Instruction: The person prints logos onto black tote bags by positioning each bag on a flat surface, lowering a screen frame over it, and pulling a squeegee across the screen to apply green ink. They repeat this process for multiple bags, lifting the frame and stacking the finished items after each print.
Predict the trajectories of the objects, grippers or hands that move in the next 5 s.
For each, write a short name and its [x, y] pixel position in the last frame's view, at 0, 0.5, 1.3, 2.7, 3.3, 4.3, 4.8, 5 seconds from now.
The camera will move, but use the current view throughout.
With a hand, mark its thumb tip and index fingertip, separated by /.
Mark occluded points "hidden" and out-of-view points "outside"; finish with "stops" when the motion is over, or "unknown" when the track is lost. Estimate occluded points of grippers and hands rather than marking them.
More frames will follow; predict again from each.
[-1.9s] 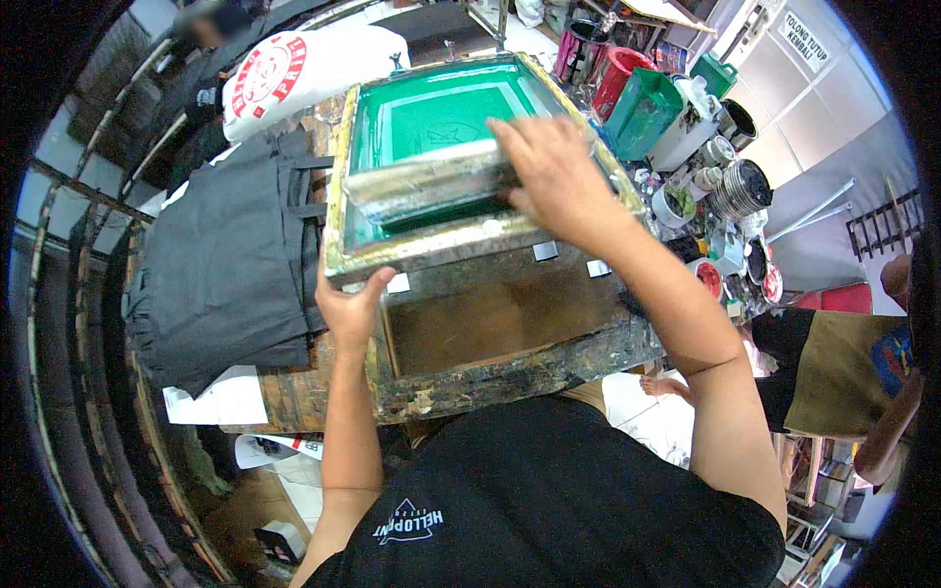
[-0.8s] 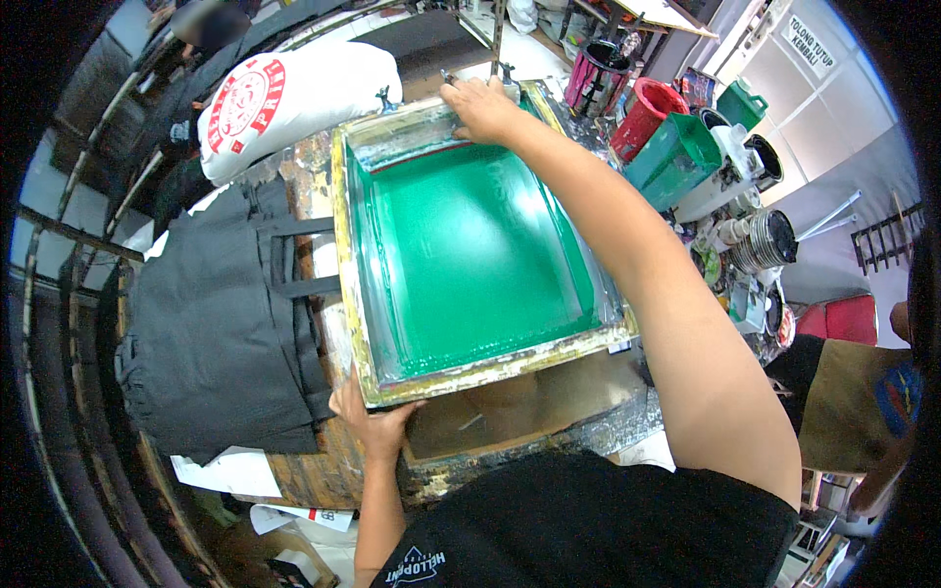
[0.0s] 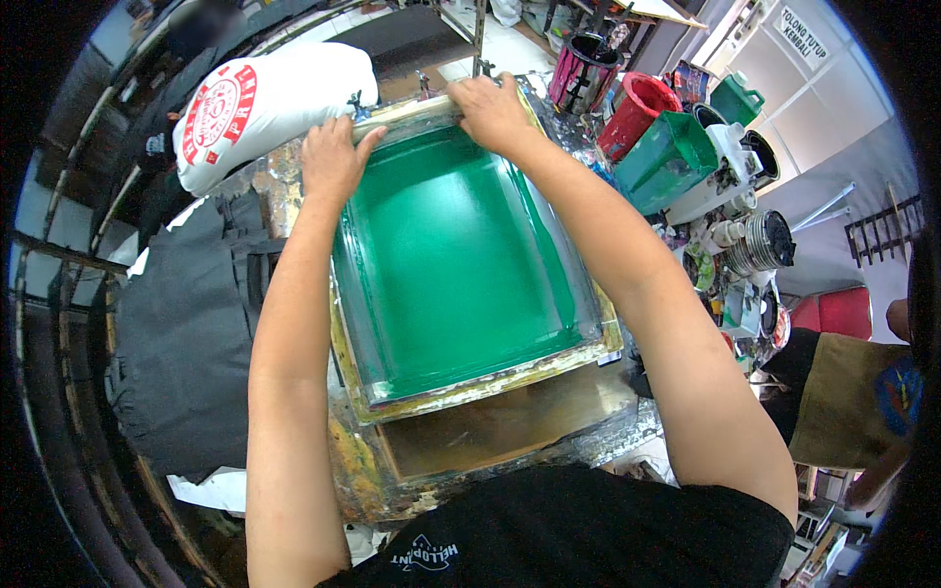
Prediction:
screen printing frame with green ink: [453, 247] [453, 247] [453, 247] [446, 198] [402, 99] [374, 96] [401, 83] [423, 79]
wooden squeegee: [419, 118] [426, 156] [477, 355] [416, 177] [333, 23] [314, 19] outside outside
black tote bag: hidden hidden hidden [477, 356] [463, 250] [211, 285] [125, 341] [125, 341]
left hand: [384, 136]/[348, 128] [391, 169]/[350, 170] [446, 371]/[399, 368] [290, 349]/[205, 322] [370, 340]/[329, 338] [116, 345]/[108, 358] [246, 394]/[210, 370] [243, 385]/[220, 360]
right hand: [459, 113]/[443, 97] [481, 135]/[465, 124] [547, 331]/[536, 321] [461, 169]/[529, 74] outside outside outside outside

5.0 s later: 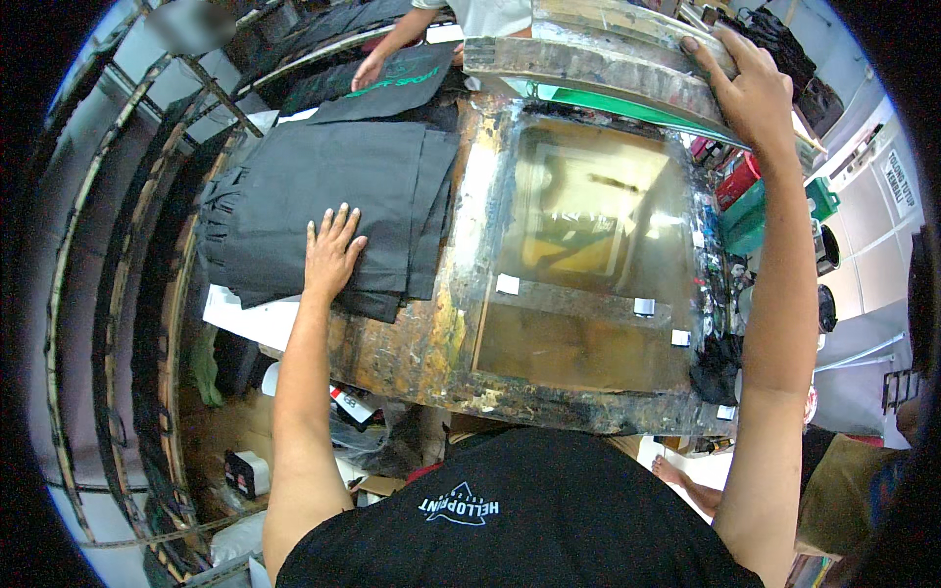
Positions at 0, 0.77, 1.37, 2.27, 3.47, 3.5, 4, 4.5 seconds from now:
screen printing frame with green ink: [632, 88] [615, 91] [592, 85] [615, 190] [620, 114] [621, 112] [609, 113] [606, 184]
wooden squeegee: [647, 29] [643, 39] [625, 39] [638, 151] [639, 74] [640, 74] [623, 75] [606, 199]
black tote bag: [316, 206] [572, 203] [616, 217] [620, 250] [596, 217] [595, 215] [595, 216] [590, 283]
left hand: [362, 240]/[354, 210] [596, 240]/[589, 210] [644, 279]/[643, 237] [504, 179]/[487, 163] [459, 181]/[451, 199] [459, 182]/[451, 197] [454, 195]/[442, 203] [501, 243]/[481, 211]
right hand: [699, 51]/[721, 30] [684, 35]/[711, 45] [684, 25]/[699, 37] [675, 155]/[696, 127] [680, 68]/[707, 80] [681, 69]/[708, 78] [675, 69]/[707, 83] [655, 213]/[666, 173]

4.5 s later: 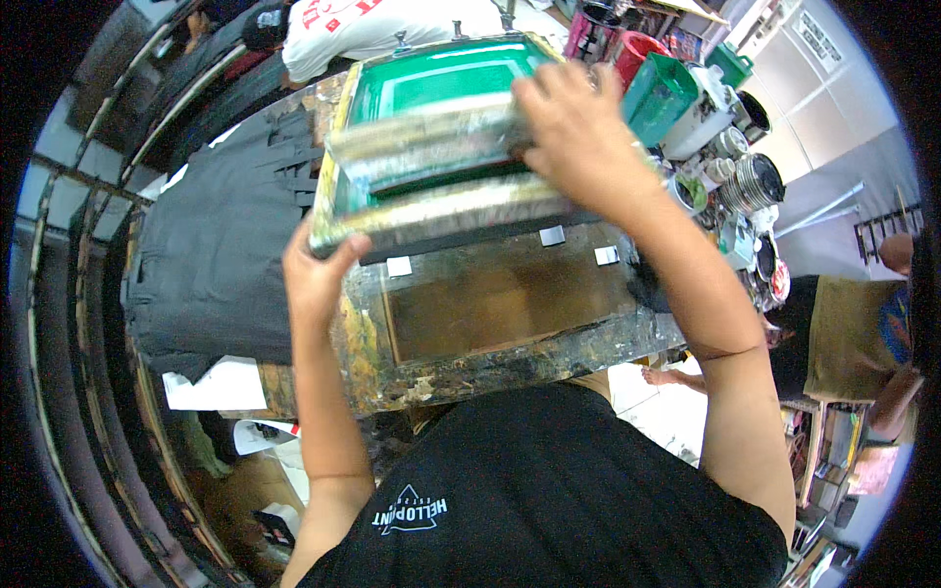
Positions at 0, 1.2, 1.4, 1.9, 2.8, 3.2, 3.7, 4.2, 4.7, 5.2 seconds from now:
screen printing frame with green ink: [463, 125] [472, 159] [473, 149] [473, 149] [473, 149] [473, 149] [471, 148] [445, 45] [446, 21] [440, 22]
wooden squeegee: [456, 144] [439, 69] [434, 58] [437, 56] [481, 228] [478, 251] [482, 232] outside outside outside
black tote bag: [470, 240] [470, 240] [470, 240] [470, 240] [470, 240] [470, 240] [470, 240] [470, 240] [479, 152] [421, 142]
left hand: [366, 234]/[340, 208] [416, 313]/[358, 271] [404, 286]/[351, 236] [428, 60]/[395, 60] [469, 243]/[428, 236] [439, 287]/[380, 238] [404, 287]/[343, 252] [333, 165]/[272, 153] [385, 243]/[353, 234] [265, 158]/[250, 132]
right hand: [519, 137]/[516, 89] [471, 74]/[457, 43] [465, 61]/[451, 33] [468, 54]/[460, 42] [526, 217]/[518, 208] [515, 259]/[517, 233] [492, 250]/[522, 202] outside outside outside

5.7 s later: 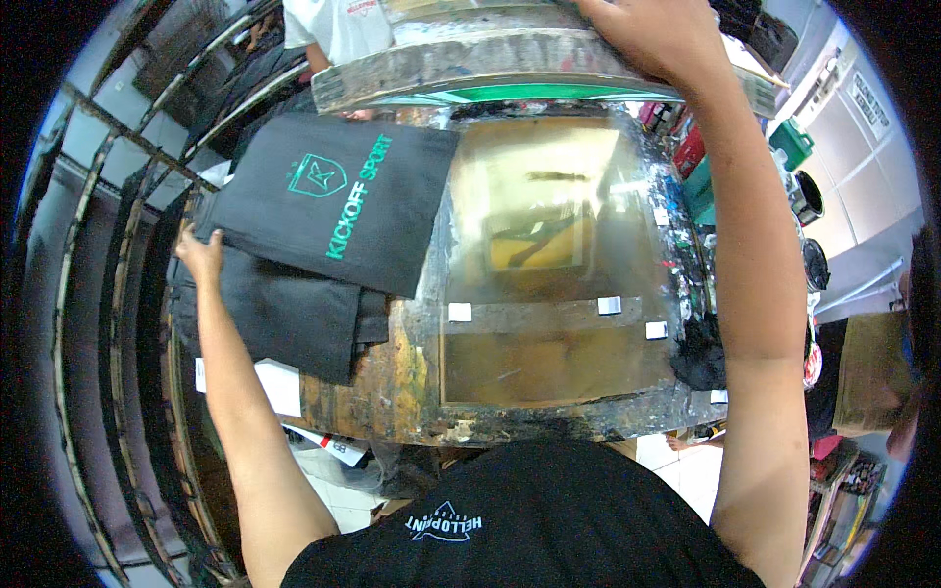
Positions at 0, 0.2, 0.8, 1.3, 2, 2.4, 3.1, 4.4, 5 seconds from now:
screen printing frame with green ink: [544, 73] [554, 80] [556, 82] [531, 84] [528, 88] [539, 98] [551, 93] [549, 211] [545, 227]
wooden squeegee: [529, 15] [536, 24] [546, 22] [511, 29] [516, 27] [511, 59] [535, 49] [551, 216] [528, 109]
black tote bag: [335, 198] [355, 190] [355, 190] hidden hidden hidden hidden hidden hidden
black tote bag: [279, 312] [279, 312] [282, 263] [491, 214] [573, 216] [553, 220] [553, 223] hidden hidden
left hand: [209, 230]/[190, 223] [291, 282]/[273, 260] [291, 290]/[293, 273] [533, 225]/[526, 207] [598, 285]/[595, 235] [605, 288]/[599, 238] [535, 218]/[507, 186] [474, 339]/[424, 291] [469, 353]/[422, 294]
right hand: outside/[604, 3] outside/[620, 16] outside outside/[587, 4] outside/[609, 34] outside/[604, 27] [537, 11]/[617, 43] [582, 235]/[578, 193] [554, 116]/[547, 82]

